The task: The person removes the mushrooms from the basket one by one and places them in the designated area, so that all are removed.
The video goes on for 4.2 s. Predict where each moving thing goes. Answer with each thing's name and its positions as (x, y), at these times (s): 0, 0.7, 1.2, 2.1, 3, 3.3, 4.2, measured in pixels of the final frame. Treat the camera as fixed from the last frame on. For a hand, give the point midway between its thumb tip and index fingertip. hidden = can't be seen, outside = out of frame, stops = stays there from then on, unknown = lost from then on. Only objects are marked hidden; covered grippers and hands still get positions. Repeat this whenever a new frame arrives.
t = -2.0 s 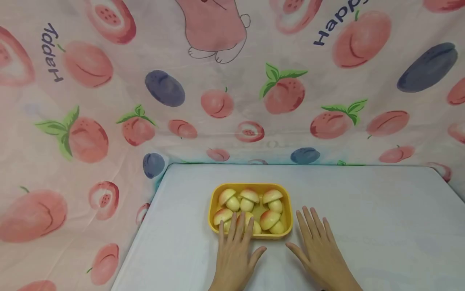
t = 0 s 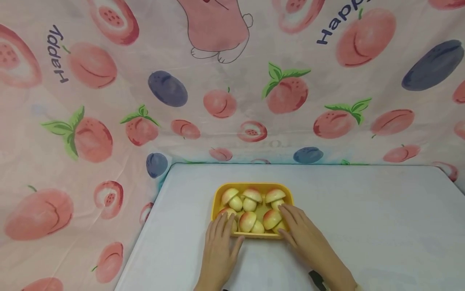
left hand: (240, 224) (230, 218) (225, 214) (221, 210) stops
right hand: (280, 217) (273, 214) (269, 214) (267, 219) (267, 218) (267, 217) (268, 212)

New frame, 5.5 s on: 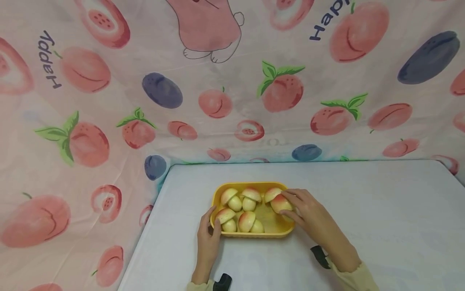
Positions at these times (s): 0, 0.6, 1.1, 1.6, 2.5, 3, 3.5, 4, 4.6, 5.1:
yellow toy mushroom with reddish cap: (283, 205) (290, 202) (294, 201) (299, 200) (304, 197) (305, 196) (308, 195) stops
right hand: (282, 203) (289, 201) (293, 198) (298, 196) (303, 192) (303, 191) (306, 189) (308, 188) (308, 187) (308, 184)

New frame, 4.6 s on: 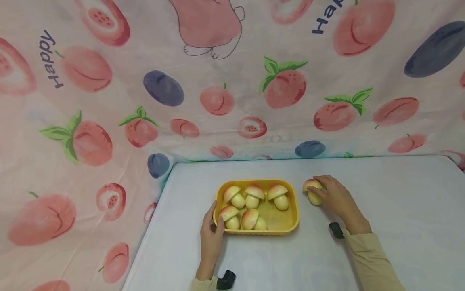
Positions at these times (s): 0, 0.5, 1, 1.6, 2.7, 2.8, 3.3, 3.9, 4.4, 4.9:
right hand: (311, 184) (312, 181) (312, 180) (307, 183) (290, 190) (288, 190) (283, 192) (277, 195) (274, 197) (273, 198)

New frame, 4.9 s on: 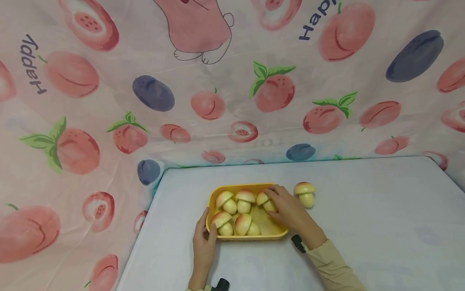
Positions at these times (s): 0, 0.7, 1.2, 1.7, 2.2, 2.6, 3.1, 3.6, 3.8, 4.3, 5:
yellow toy mushroom with reddish cap: (267, 200) (265, 200) (264, 200) (264, 201) (266, 200) (269, 198) (276, 196) (283, 194) (287, 193) (295, 194) (305, 191)
right hand: (266, 202) (265, 201) (265, 201) (266, 202) (268, 201) (272, 199) (279, 198) (286, 196) (288, 196) (297, 195) (308, 193)

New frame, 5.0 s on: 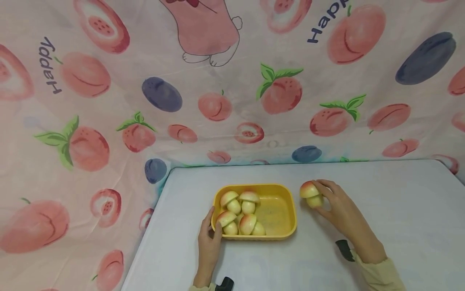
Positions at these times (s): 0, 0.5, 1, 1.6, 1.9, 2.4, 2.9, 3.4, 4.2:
yellow toy mushroom with reddish cap: (310, 193) (317, 191) (320, 188) (327, 187) (329, 187) (332, 187) (333, 191) stops
right hand: (314, 195) (320, 194) (322, 190) (330, 188) (332, 188) (336, 189) stops

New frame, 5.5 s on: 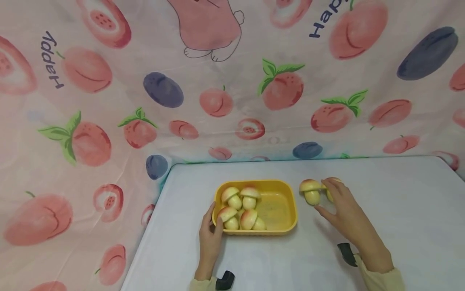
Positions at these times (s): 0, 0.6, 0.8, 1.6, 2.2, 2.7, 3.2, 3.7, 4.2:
right hand: (318, 196) (305, 201) (300, 202) (278, 206) (266, 208) (259, 210) (254, 213) (251, 215) (251, 221)

